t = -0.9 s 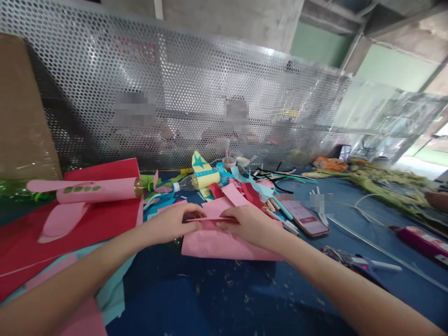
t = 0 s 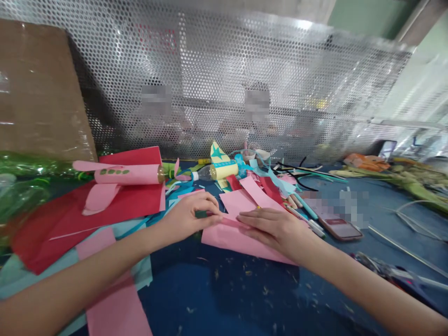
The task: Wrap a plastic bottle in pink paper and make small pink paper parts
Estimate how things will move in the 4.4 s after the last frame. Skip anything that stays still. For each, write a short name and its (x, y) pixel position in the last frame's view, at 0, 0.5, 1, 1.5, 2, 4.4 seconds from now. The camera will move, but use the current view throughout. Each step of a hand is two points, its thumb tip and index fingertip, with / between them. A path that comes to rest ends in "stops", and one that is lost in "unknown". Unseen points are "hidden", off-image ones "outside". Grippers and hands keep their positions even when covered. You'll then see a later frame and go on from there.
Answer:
green plastic bottle wrapped in pink paper: (238, 238) (238, 236) (240, 237) (249, 234) (256, 237) (195, 185)
pink paper strip: (258, 194) (258, 194) (258, 194) (258, 194) (258, 194) (253, 181)
left hand: (223, 218)/(222, 221) (224, 234)/(222, 207) (225, 232)/(219, 220) (226, 228)/(214, 232) (249, 265)/(252, 215) (208, 185)/(211, 168)
right hand: (246, 232)/(235, 222) (251, 231)/(233, 229) (255, 227)/(237, 226) (283, 237)/(262, 231) (287, 244)/(264, 235) (264, 192)/(264, 184)

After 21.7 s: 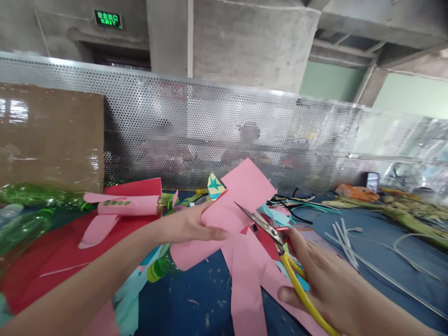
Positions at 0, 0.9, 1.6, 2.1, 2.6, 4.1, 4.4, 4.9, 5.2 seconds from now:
green plastic bottle wrapped in pink paper: hidden (205, 237) (204, 238) (197, 235) hidden (196, 244) stops
yellow-handled scissors: (283, 249) (285, 254) (283, 256) (271, 250) (270, 246) (278, 261) stops
right hand: (273, 279)/(277, 243) (282, 306)/(278, 249) (272, 291)/(276, 260) (261, 259)/(276, 272) (273, 270)/(261, 260) (263, 309)/(271, 254) (264, 305)/(273, 261) (262, 295)/(280, 271) (264, 308)/(278, 276)

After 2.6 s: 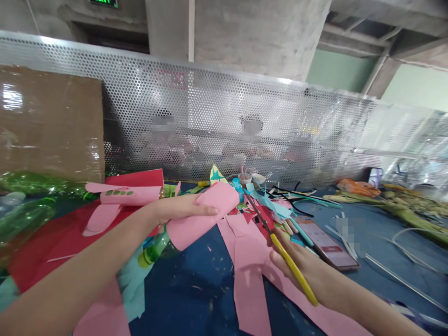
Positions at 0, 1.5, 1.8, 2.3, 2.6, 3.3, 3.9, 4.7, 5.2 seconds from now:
green plastic bottle wrapped in pink paper: hidden (201, 234) (201, 231) (201, 230) (201, 231) (201, 230) (201, 229) (202, 226) (215, 243)
yellow-handled scissors: (273, 237) (282, 251) (282, 251) (283, 252) (281, 254) (282, 255) (279, 252) (275, 228) (260, 240)
right hand: (277, 259)/(263, 250) (270, 296)/(276, 244) (270, 293)/(277, 251) (267, 283)/(284, 261) (268, 295)/(282, 265) (267, 285)/(279, 264) (266, 289)/(279, 267) (266, 235)/(272, 246) (252, 230)/(247, 212)

